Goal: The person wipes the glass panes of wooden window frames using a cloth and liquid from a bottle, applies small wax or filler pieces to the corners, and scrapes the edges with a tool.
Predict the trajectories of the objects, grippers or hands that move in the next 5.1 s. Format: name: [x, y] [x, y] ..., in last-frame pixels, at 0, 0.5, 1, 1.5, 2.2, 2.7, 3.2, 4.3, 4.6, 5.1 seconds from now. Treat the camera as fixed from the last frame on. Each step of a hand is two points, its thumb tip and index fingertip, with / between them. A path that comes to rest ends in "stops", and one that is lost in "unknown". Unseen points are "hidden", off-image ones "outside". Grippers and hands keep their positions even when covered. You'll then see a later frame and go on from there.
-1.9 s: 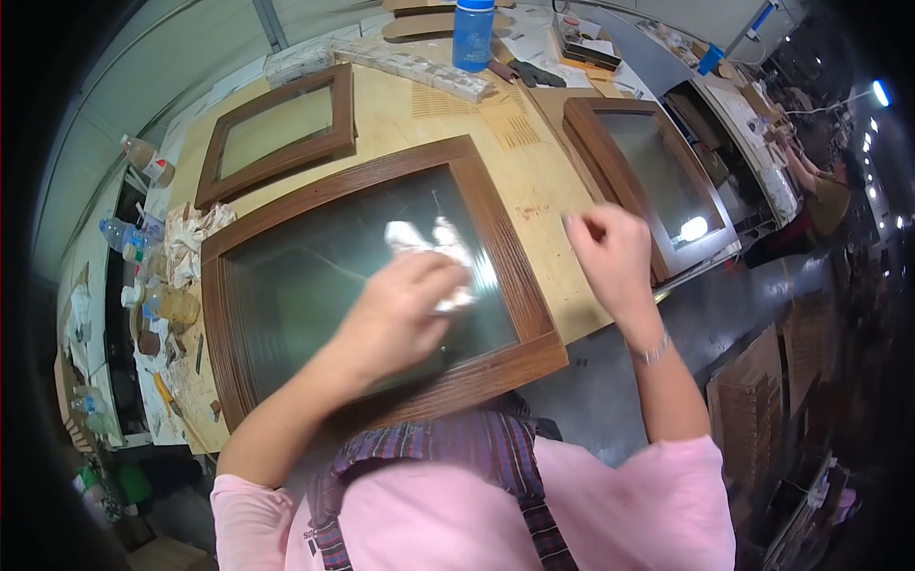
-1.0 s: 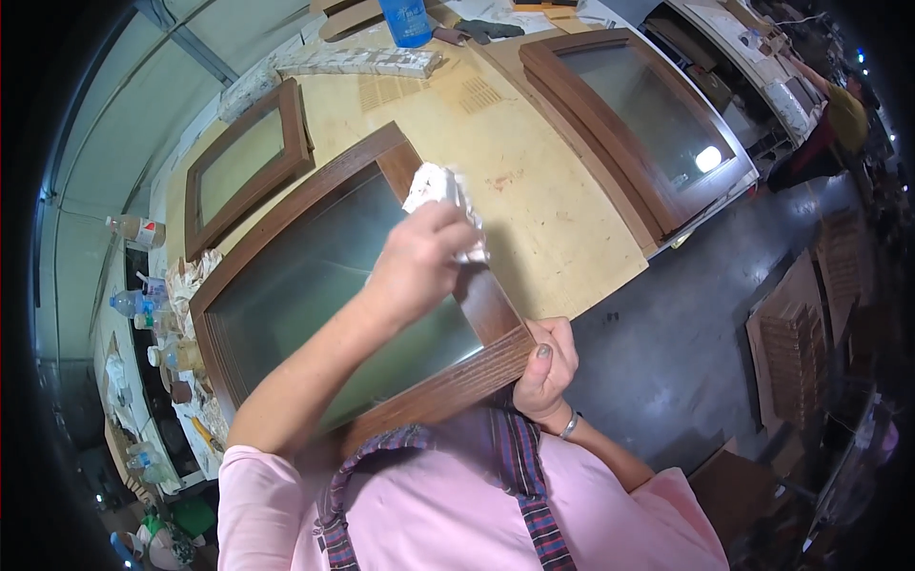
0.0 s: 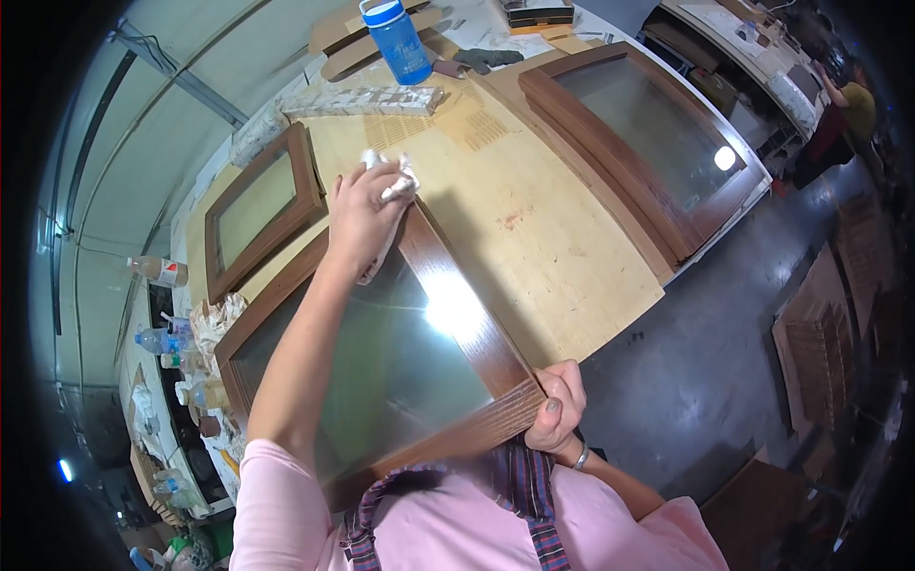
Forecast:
large wooden frame with glass pane: [375, 357] [375, 338] [359, 360] [367, 347] [368, 345] [382, 347] [380, 350] [336, 360] stops
stained white cloth: [389, 183] [446, 234] [423, 214] [461, 258] [286, 292] [288, 306] [269, 369] [251, 484] [239, 466] [231, 436]
left hand: [398, 195]/[401, 179] [451, 278]/[460, 235] [415, 254]/[421, 236] [448, 295]/[461, 282] [293, 321]/[283, 300] [313, 339]/[294, 304] [276, 409]/[270, 381] [201, 495]/[201, 459] [212, 478]/[201, 469] [242, 468]/[240, 465]
right hand: [547, 397]/[530, 369] [551, 397]/[541, 367] [563, 386]/[554, 377] [564, 389]/[559, 378] [562, 390]/[558, 376] [503, 317]/[515, 262] [499, 316]/[512, 264] [283, 451]/[285, 445] [221, 459]/[218, 455] [198, 387]/[197, 385]

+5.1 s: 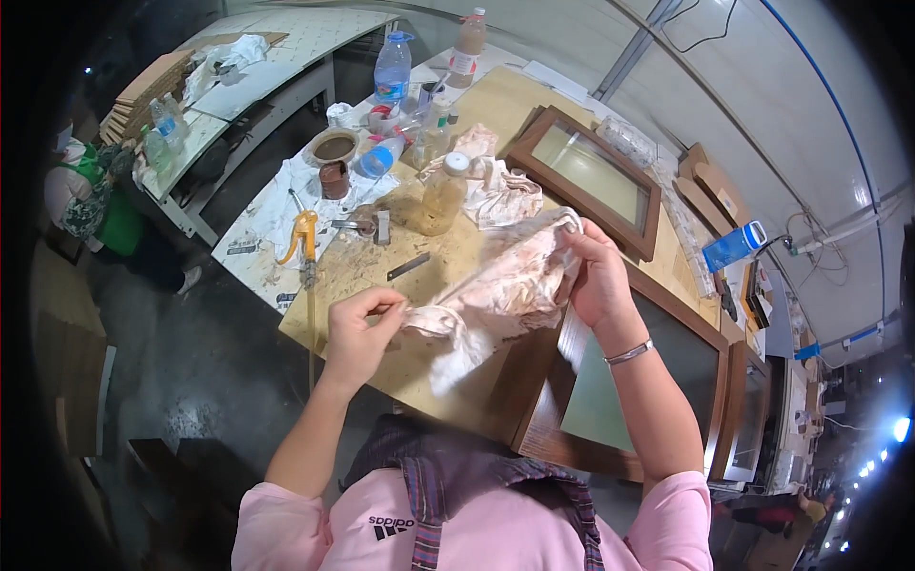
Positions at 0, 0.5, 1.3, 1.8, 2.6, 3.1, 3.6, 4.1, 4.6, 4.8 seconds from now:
large wooden frame with glass pane: [636, 371] [636, 371] [636, 371] [636, 371] [636, 371] [636, 371] [605, 390] [628, 375] [637, 377] [638, 376]
stained white cloth: [497, 293] [502, 275] [428, 292] [442, 288] [437, 291] [434, 303] [609, 285] [661, 324] [647, 297] [674, 305]
white-capped bottle of yellowish liquid: [443, 196] [443, 196] [461, 184] [528, 201] [470, 214] [491, 218] [510, 221] stops
left hand: [400, 307]/[402, 301] [462, 308]/[468, 300] [414, 277]/[420, 254] [430, 270]/[440, 246] [425, 278]/[436, 253] [419, 288]/[428, 259] [588, 321]/[620, 288] [651, 382]/[679, 355] [663, 331]/[681, 305] [677, 343]/[697, 322]
right hand: [564, 231]/[559, 225] [549, 231]/[547, 216] [449, 210]/[457, 171] [499, 231]/[474, 214] [487, 228]/[472, 196] [490, 232]/[511, 209] [699, 433]/[702, 438] [682, 448]/[702, 435] stops

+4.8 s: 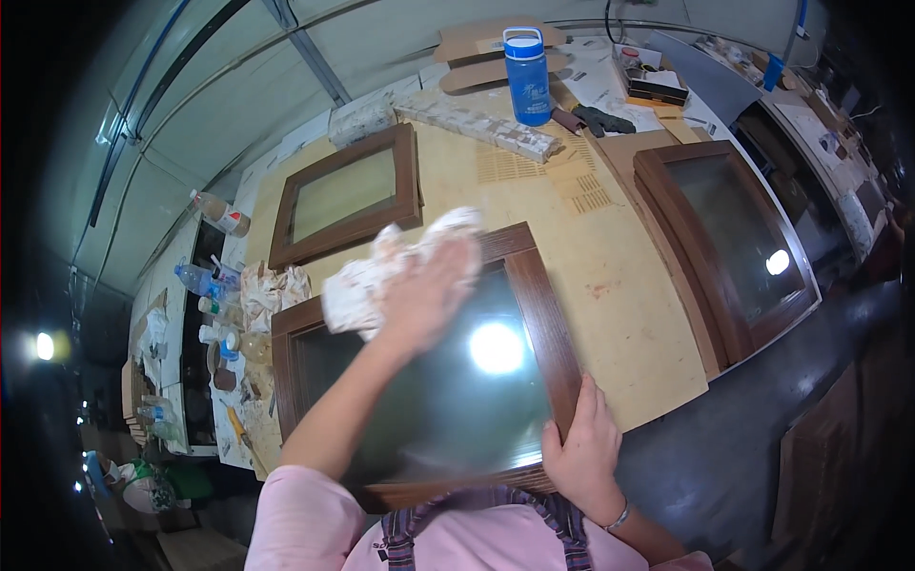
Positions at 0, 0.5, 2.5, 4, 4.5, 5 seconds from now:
large wooden frame with glass pane: [426, 371] [420, 390] [433, 375] stops
stained white cloth: [393, 274] [466, 263] [268, 376] [505, 504] [475, 469] [507, 435]
left hand: [460, 291]/[463, 244] [533, 306]/[550, 264] [247, 359]/[255, 344] [492, 502]/[511, 467] [463, 455]/[472, 424] [515, 412]/[543, 377]
right hand: [550, 424]/[591, 373] [543, 427]/[589, 374] [595, 395]/[601, 368] [608, 403]/[606, 367] [599, 399]/[594, 374] [584, 401]/[579, 383]

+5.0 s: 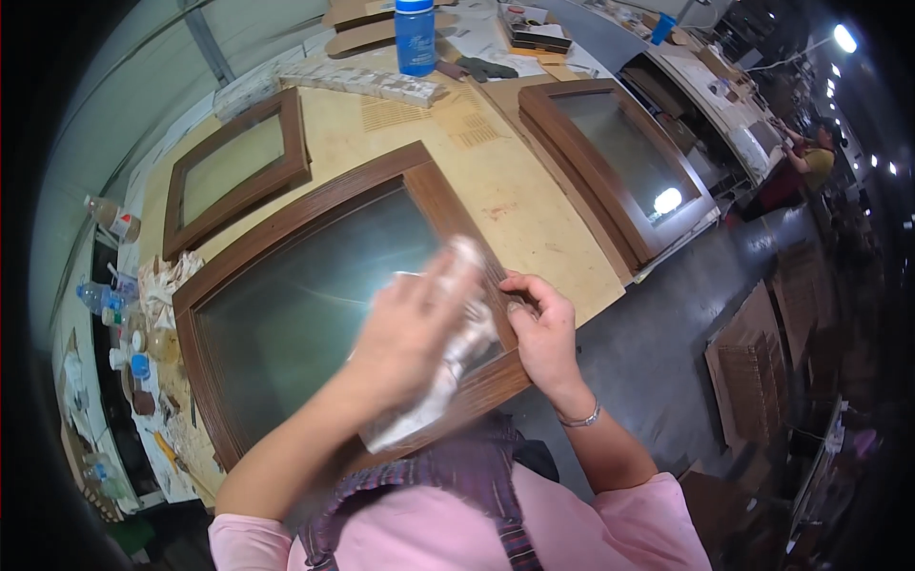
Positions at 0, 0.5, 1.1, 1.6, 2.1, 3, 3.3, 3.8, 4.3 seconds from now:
large wooden frame with glass pane: [347, 311] [352, 303] [364, 301] [340, 320] [343, 319] [337, 324] [335, 322] [335, 323] [341, 329]
stained white cloth: [443, 350] [424, 328] [370, 328] [302, 305] [269, 366] [385, 292] [370, 272] [386, 378] [279, 441]
left hand: [444, 324]/[467, 277] [443, 316]/[462, 274] [370, 337]/[391, 308] [312, 298]/[322, 252] [279, 354]/[299, 328] [410, 271]/[421, 231] [403, 261]/[412, 222] [434, 388]/[456, 354] [283, 448]/[299, 426]
right hand: [512, 306]/[502, 288] [503, 311]/[495, 291] [475, 289]/[496, 273] [480, 295]/[504, 273] [486, 289]/[505, 270] [479, 293]/[501, 271] [474, 295]/[499, 278] [483, 289]/[497, 269] [495, 280]/[504, 265]

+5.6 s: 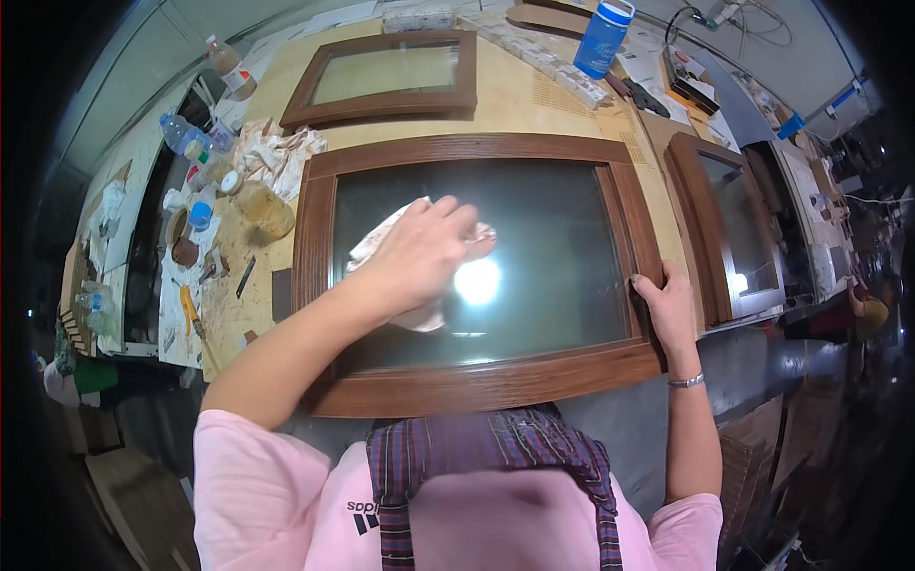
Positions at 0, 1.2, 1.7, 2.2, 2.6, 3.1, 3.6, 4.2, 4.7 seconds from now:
large wooden frame with glass pane: [479, 264] [486, 267] [507, 264] [435, 277] [435, 299] [432, 303] stops
stained white cloth: [412, 260] [314, 219] [353, 271] [333, 337] [339, 343] [333, 340] stops
left hand: [439, 262]/[478, 249] [316, 172]/[346, 150] [358, 238]/[372, 225] [318, 334]/[321, 309] [321, 336]/[323, 314] [318, 345]/[320, 316] stops
right hand: [639, 277]/[650, 274] [635, 280]/[646, 279] [649, 260]/[646, 275] [619, 165]/[619, 163] [603, 156]/[602, 151] [600, 154]/[600, 151] [609, 160]/[605, 149] stops

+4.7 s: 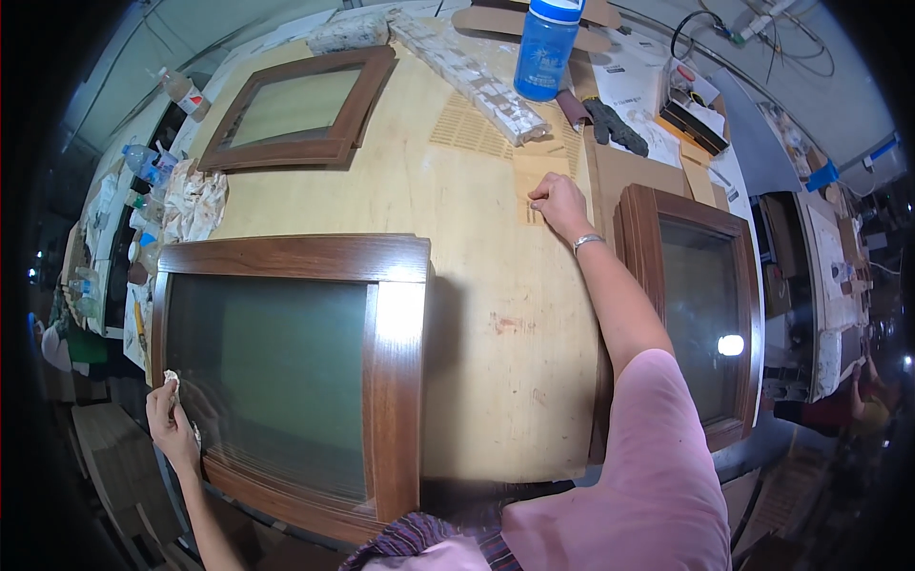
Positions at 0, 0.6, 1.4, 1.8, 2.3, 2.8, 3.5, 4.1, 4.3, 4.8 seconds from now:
right hand: [533, 203]/[534, 199] [533, 203]/[537, 202] [551, 184]/[553, 177] [546, 186]/[548, 178] [547, 180]/[550, 178] [554, 203]/[555, 188] [540, 214]/[539, 202] [537, 205]/[538, 204] [537, 202]/[538, 202] [558, 183]/[572, 166]

